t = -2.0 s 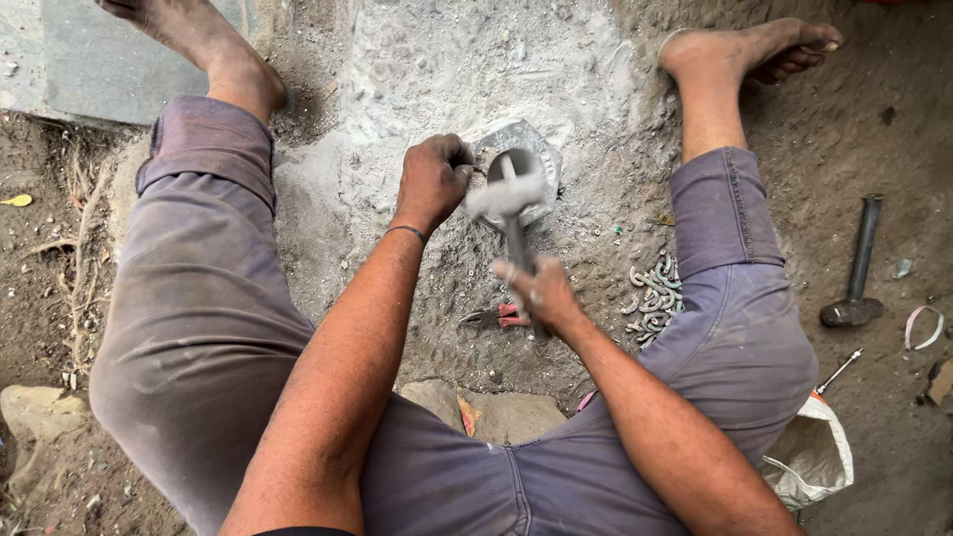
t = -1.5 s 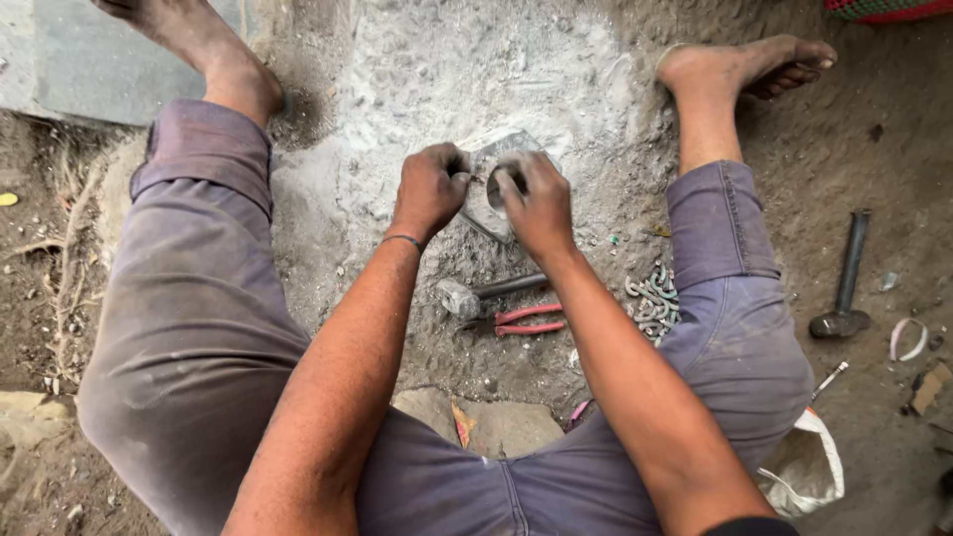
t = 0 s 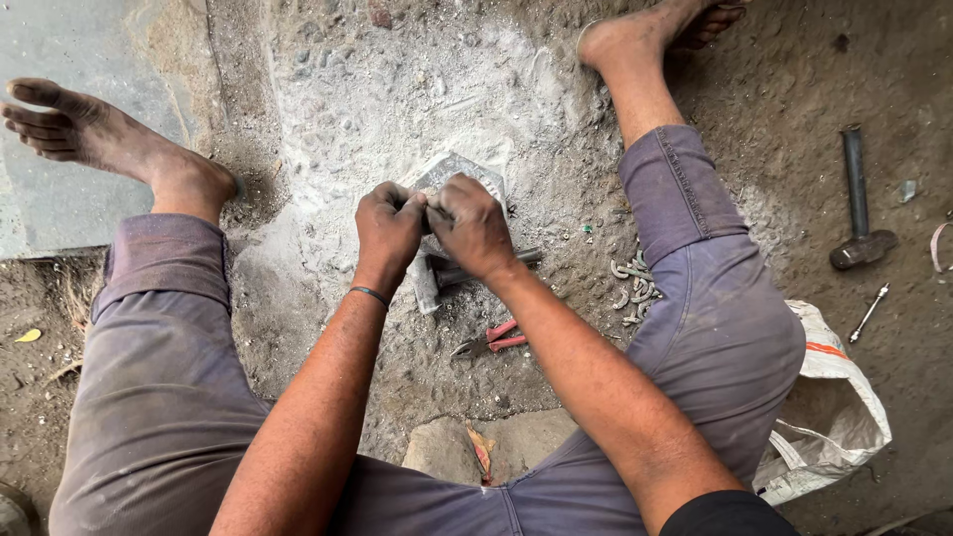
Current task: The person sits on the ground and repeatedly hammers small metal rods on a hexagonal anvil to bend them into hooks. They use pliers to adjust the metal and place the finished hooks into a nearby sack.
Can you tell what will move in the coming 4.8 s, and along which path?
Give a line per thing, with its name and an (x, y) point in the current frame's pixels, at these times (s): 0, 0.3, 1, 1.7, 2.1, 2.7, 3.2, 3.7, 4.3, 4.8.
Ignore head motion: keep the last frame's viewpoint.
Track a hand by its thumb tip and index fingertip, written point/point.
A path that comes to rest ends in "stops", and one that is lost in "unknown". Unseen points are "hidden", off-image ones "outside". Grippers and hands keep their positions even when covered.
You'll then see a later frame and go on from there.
small thin metal rod: (429, 201) (421, 204) (485, 213) (483, 196) (501, 180) (487, 208) (511, 185) (545, 197) (536, 197) (537, 190)
left hand: (420, 196)/(418, 207) (415, 193)/(412, 207) (474, 219)/(475, 215) (464, 181)/(477, 180) (490, 177)/(499, 194) (483, 201)/(490, 198) (499, 181)/(507, 178) (538, 193)/(536, 190) (529, 193)/(529, 186) (529, 193)/(531, 183)
right hand: (427, 208)/(441, 215) (422, 208)/(436, 216) (491, 209)/(497, 221) (487, 211)/(507, 204) (512, 182)/(521, 181) (661, 123)/(665, 121) (708, 91)/(708, 99) (674, 142)/(675, 118) (640, 170)/(647, 135) (649, 166)/(664, 126)

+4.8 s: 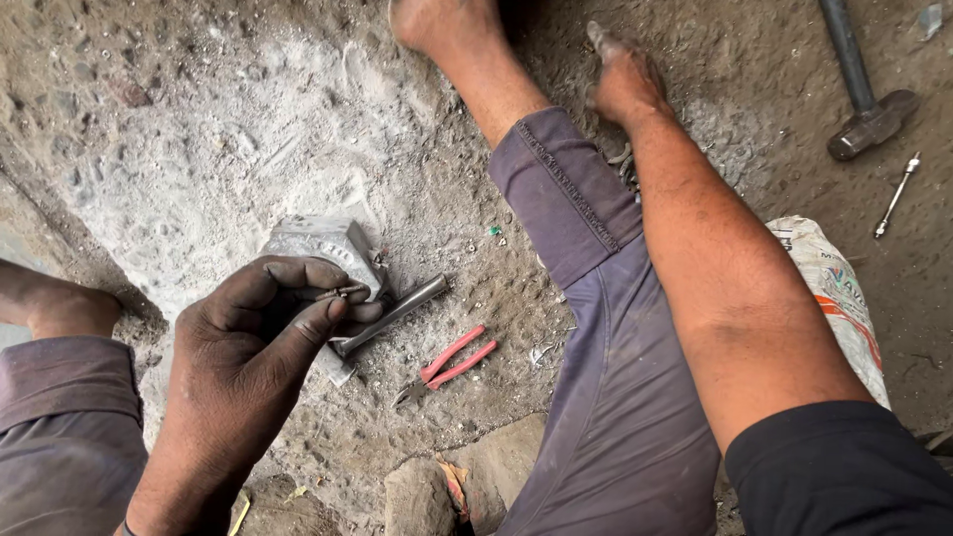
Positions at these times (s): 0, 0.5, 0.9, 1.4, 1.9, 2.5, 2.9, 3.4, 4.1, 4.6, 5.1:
red-handled pliers: (439, 369) (439, 369) (439, 369) (439, 369) (439, 369) (439, 369) (439, 369) (439, 369) (446, 383) (452, 356) (378, 309)
small thin metal rod: (347, 290) (341, 290) (338, 291) (319, 296) (305, 319) (320, 305) (312, 305) (306, 276) (253, 262) (236, 266) (220, 270)
left hand: (332, 305)/(338, 283) (323, 304)/(331, 279) (322, 304)/(325, 284) (301, 308)/(302, 293) (281, 318)/(301, 303) (306, 320)/(300, 301) (310, 313)/(308, 299) (305, 291)/(309, 277) (272, 276)/(270, 243) (202, 274)/(196, 268) (217, 290)/(208, 282)
right hand: (594, 93)/(597, 32) (596, 85)/(594, 34) (602, 45)/(612, 9) (335, 299)/(318, 284) (324, 321)/(333, 323) (345, 302)/(340, 293) (330, 307)/(330, 309) (318, 271)/(337, 276) (465, 364)/(465, 348) (461, 351)/(475, 336) (385, 347)/(381, 327)

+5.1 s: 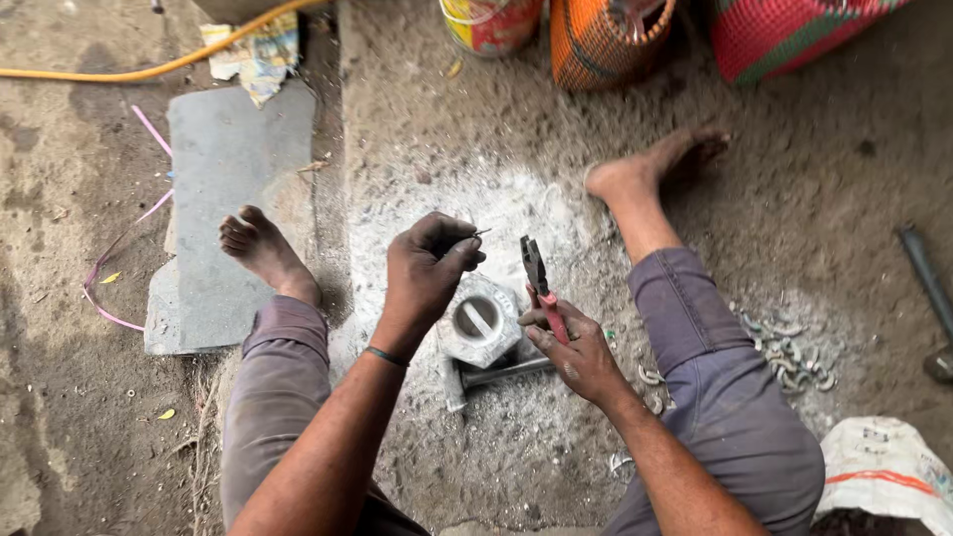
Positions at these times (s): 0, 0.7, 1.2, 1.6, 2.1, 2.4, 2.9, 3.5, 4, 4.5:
red-handled pliers: (545, 293) (515, 312) (514, 311) (516, 311) (514, 312) (516, 311) (514, 312) (505, 319) (796, 215) (720, 277)
small thin metal rod: (479, 232) (494, 241) (494, 236) (492, 241) (493, 244) (495, 243) (494, 241) hidden hidden (504, 267)
left hand: (472, 242)/(470, 236) (484, 249)/(490, 238) (486, 244)/(487, 238) (480, 251)/(484, 244) (484, 252)/(487, 245) (486, 254)/(489, 246) (486, 250)/(489, 241) (495, 251)/(464, 275) (492, 242)/(487, 268) (499, 272)/(514, 275)
right hand: (530, 330)/(527, 322) (521, 343)/(508, 349) (521, 341)/(506, 352) (521, 339)/(513, 350) (515, 339)/(513, 351) (518, 338)/(512, 348) (516, 342)/(515, 364) (495, 350)/(497, 351) (748, 247)/(752, 266) (706, 289)/(725, 301)

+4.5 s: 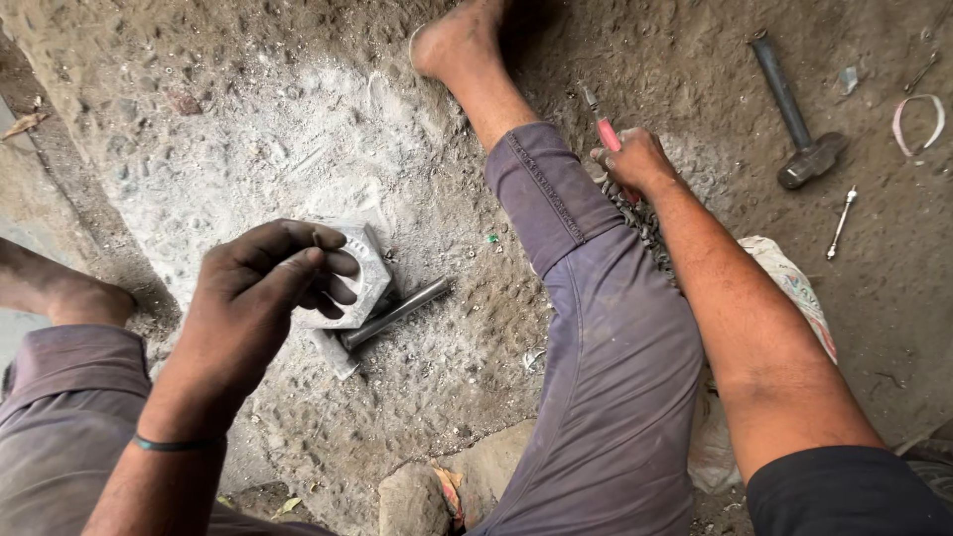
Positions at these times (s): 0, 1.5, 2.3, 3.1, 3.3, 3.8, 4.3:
red-handled pliers: (606, 131) hidden (464, 362) stops
left hand: (311, 251)/(337, 244) (440, 384)/(437, 372) (223, 392)/(231, 378) (304, 371)/(297, 334) (309, 368)/(301, 332) (330, 367)/(317, 336) (347, 338)/(336, 307)
right hand: (593, 153)/(614, 160) (483, 378)/(488, 380) (616, 324)/(625, 320) (648, 289)/(663, 286) (641, 251)/(653, 241) (634, 169)/(649, 155) (638, 163)/(648, 159)

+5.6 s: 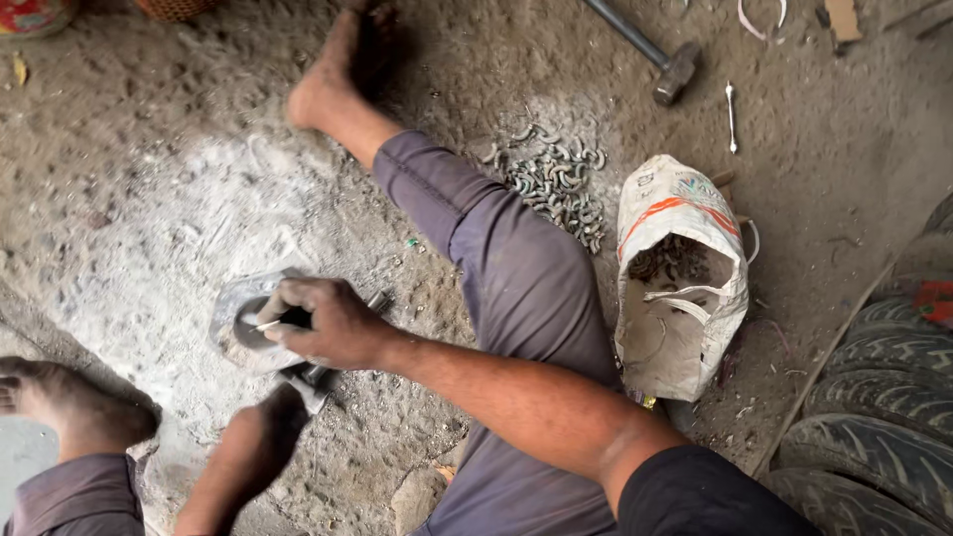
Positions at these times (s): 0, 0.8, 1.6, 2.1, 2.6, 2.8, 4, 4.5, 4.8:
dusty hammer with steel handle: (319, 371) (319, 371) (346, 331) (261, 324) (290, 305) (288, 310) (273, 312) (284, 297) (262, 285)
short curved metal piece: (270, 325) (259, 333) (253, 303) (249, 304) (244, 304) (244, 304) (240, 308) (244, 304) (249, 304)
left hand: (299, 411)/(294, 395) (233, 349)/(229, 345) (244, 314)/(240, 317) (242, 311)/(242, 308) (239, 314)/(238, 313) (241, 314)/(239, 313) (234, 319)/(237, 315) (238, 313)/(237, 311) (239, 313)/(238, 314)
right hand: (273, 333)/(276, 325) (287, 332)/(282, 317) (368, 346)/(367, 324) (261, 357)/(289, 354) (280, 338)/(322, 333) (281, 342)/(323, 335) (269, 337)/(306, 332) (287, 319)/(321, 320) (261, 326)/(286, 320)

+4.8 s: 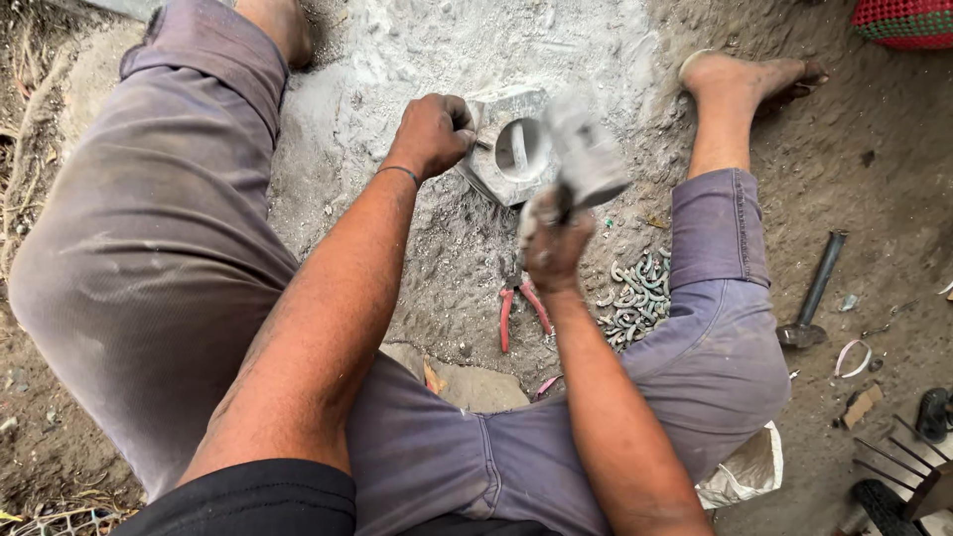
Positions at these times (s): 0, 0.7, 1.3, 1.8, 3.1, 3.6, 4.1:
dusty hammer with steel handle: (573, 176) (512, 185) (528, 173) (534, 176) (556, 186) (554, 183) (567, 167)
right hand: (534, 191)/(527, 201) (505, 192)/(507, 220) (519, 193)/(517, 218) (520, 194)/(515, 218) (534, 195)/(525, 217) (531, 190)/(524, 211) (534, 186)/(526, 206)

